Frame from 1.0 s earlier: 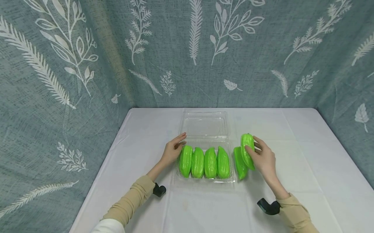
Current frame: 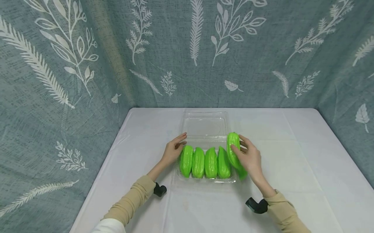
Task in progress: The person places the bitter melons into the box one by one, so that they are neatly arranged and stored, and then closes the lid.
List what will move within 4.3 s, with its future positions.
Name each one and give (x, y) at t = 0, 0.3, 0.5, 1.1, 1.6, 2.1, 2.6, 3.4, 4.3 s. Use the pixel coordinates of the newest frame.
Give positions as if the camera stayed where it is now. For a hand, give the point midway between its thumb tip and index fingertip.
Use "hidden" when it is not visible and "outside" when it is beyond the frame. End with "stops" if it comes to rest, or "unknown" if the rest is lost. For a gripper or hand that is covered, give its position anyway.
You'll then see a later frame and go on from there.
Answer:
green bitter melon: (234, 150) (229, 150) (225, 150) (214, 152) (206, 155) (198, 158) (196, 157) (192, 158) (191, 158)
right hand: (227, 140) (222, 139) (219, 139) (208, 141) (199, 144) (192, 146) (189, 146) stops

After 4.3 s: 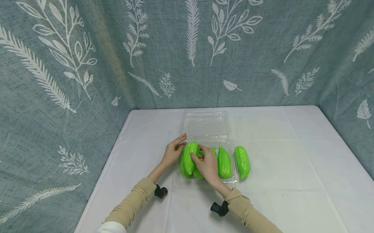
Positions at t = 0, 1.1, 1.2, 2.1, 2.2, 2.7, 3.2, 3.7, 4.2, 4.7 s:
right hand: (187, 147) (192, 146) (193, 146) (204, 142) (206, 141) (217, 138) (226, 137) (233, 138) (236, 144) (234, 150)

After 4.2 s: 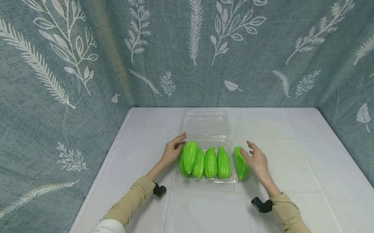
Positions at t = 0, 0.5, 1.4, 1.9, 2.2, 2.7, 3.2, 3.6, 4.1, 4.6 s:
green bitter melon: (241, 162) (241, 163) (241, 163) (241, 162) (242, 160) (246, 155) (250, 152) (248, 152) (242, 151) (236, 151)
right hand: (236, 144) (234, 151) (233, 153) (233, 152) (235, 150) (239, 146) (244, 143) (241, 142) (236, 141) (229, 141)

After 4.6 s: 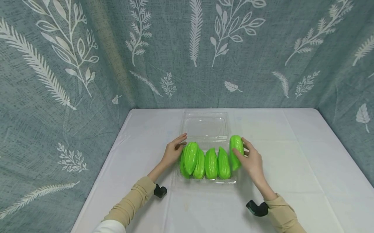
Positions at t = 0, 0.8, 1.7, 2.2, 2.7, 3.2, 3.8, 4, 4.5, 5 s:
green bitter melon: (236, 152) (224, 156) (219, 159) stops
clear plastic box lid: (206, 125) (206, 125) (206, 125) (206, 125) (206, 125) (206, 125) (206, 125) (206, 125) (206, 125) (206, 116)
left hand: (178, 140) (178, 140) (178, 140) (178, 141) (179, 140) (178, 140) (178, 136) (173, 132) (173, 128) (174, 126)
right hand: (229, 142) (217, 146) (211, 149) (211, 149) (212, 149) (214, 146) (225, 135) (227, 130) (224, 129) (226, 125)

